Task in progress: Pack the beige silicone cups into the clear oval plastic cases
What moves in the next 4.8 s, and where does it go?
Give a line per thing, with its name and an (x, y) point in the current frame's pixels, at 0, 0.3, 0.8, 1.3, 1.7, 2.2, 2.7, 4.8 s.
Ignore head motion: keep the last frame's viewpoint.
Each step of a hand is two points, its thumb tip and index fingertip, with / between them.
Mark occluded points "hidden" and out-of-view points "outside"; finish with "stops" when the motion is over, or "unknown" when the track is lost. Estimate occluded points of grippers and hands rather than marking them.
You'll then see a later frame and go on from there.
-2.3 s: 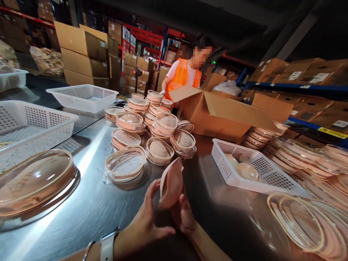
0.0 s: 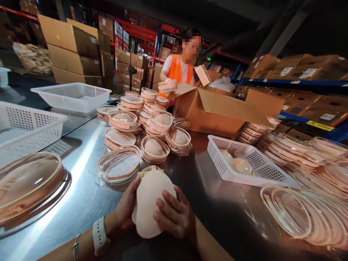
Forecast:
beige silicone cup pair: (153, 203) (159, 201) (150, 193) (161, 187) (159, 190) (167, 182) (178, 172) (157, 179)
white paper slip: (134, 215) (151, 218) (158, 217) (180, 189) (175, 186) (184, 168) (199, 169) hidden
clear oval plastic case: (119, 166) (119, 166) (119, 166) (119, 166) (119, 166) (119, 166) (133, 166) (157, 178)
left hand: (143, 177)/(160, 181) (151, 182)/(164, 185) (149, 180)/(160, 186) (147, 180)/(151, 173) (157, 195)/(149, 175) (146, 183)/(145, 164) (131, 169)/(136, 166) (155, 196)/(161, 180)
right hand: (158, 221)/(149, 219) (175, 200)/(169, 192) (162, 214)/(161, 190) (156, 204)/(163, 180) (154, 209)/(174, 168) (179, 190)/(169, 174) (176, 185)/(180, 166) (165, 192)/(158, 206)

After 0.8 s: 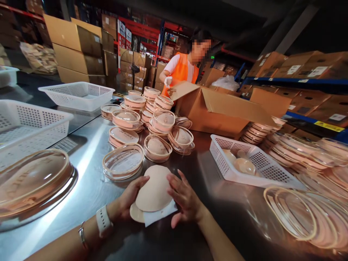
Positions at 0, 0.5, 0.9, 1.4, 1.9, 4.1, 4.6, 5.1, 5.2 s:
beige silicone cup pair: (153, 191) (164, 185) (162, 188) (170, 181) (180, 171) (160, 178) (164, 178) (155, 166) (124, 148)
white paper slip: (161, 214) (183, 188) (178, 185) (187, 168) (202, 169) hidden hidden hidden hidden
clear oval plastic case: (123, 162) (123, 162) (123, 162) (123, 162) (137, 164) (160, 177) (164, 180) (153, 165) (123, 149)
left hand: (152, 178)/(163, 184) (151, 178)/(154, 172) (160, 193)/(152, 173) (149, 181)/(148, 163) (135, 167)/(140, 164) (158, 194)/(164, 179) (146, 184)/(155, 178) (130, 176)/(148, 186) (96, 169)/(107, 165)
right hand: (165, 212)/(164, 188) (160, 202)/(166, 178) (158, 207)/(176, 167) (182, 189)/(171, 173) (179, 184)/(183, 166) (169, 190)/(161, 204) (170, 196)/(169, 206) unknown

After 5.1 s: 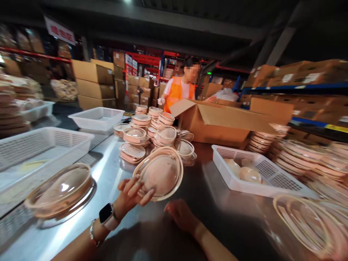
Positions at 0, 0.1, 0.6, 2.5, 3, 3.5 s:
beige silicone cup pair: (160, 175) (136, 160) (59, 172) stops
clear oval plastic case: (159, 174) (134, 161) (60, 174) stops
clear oval plastic case: (163, 160) (163, 160) (163, 160) (167, 182) (159, 184) (157, 189)
beige silicone cup pair: (163, 158) (163, 158) (163, 158) (167, 184) (159, 185) (157, 189)
left hand: (140, 183)/(155, 189) (115, 177)/(124, 172) (41, 200)/(45, 181) (154, 198)/(151, 178) (143, 183)/(149, 175) (145, 177)/(147, 173)

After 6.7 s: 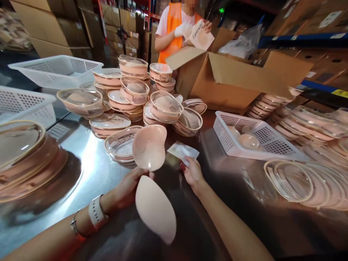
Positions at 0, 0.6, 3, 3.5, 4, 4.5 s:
clear oval plastic case: (122, 145) (122, 145) (122, 145) (122, 145) (126, 143) (144, 158)
beige silicone cup pair: (152, 176) (150, 184) (166, 163) (167, 167) (180, 158) (162, 167)
white paper slip: (183, 152) (187, 144) hidden hidden hidden (183, 156)
left hand: (152, 171)/(149, 181) (154, 190)/(161, 180) (149, 188)/(146, 172) (156, 186)/(156, 164) (133, 151)/(141, 148) (142, 159)/(146, 153)

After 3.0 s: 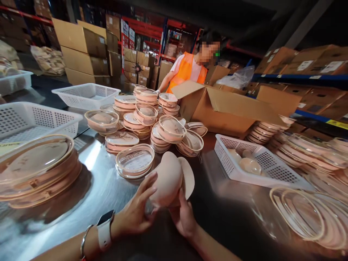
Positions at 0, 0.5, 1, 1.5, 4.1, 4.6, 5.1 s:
clear oval plastic case: (135, 161) (135, 161) (134, 159) (150, 174) (163, 181) (160, 179) (144, 200)
beige silicone cup pair: (171, 180) (171, 184) (183, 176) (167, 183) (162, 182) (162, 174) (145, 192)
left hand: (153, 205)/(154, 186) (159, 204)/(161, 180) (140, 167)/(146, 164) (147, 175)/(152, 169) (146, 180)/(149, 166) (144, 177)/(157, 171) (141, 210)/(146, 203)

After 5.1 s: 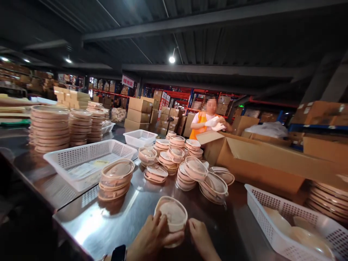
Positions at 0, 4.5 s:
clear oval plastic case: (171, 219) (105, 189)
beige silicone cup pair: (171, 215) (105, 188)
clear oval plastic case with cups: (195, 169) (188, 210)
left hand: (167, 231)/(171, 225) (185, 190)/(187, 182)

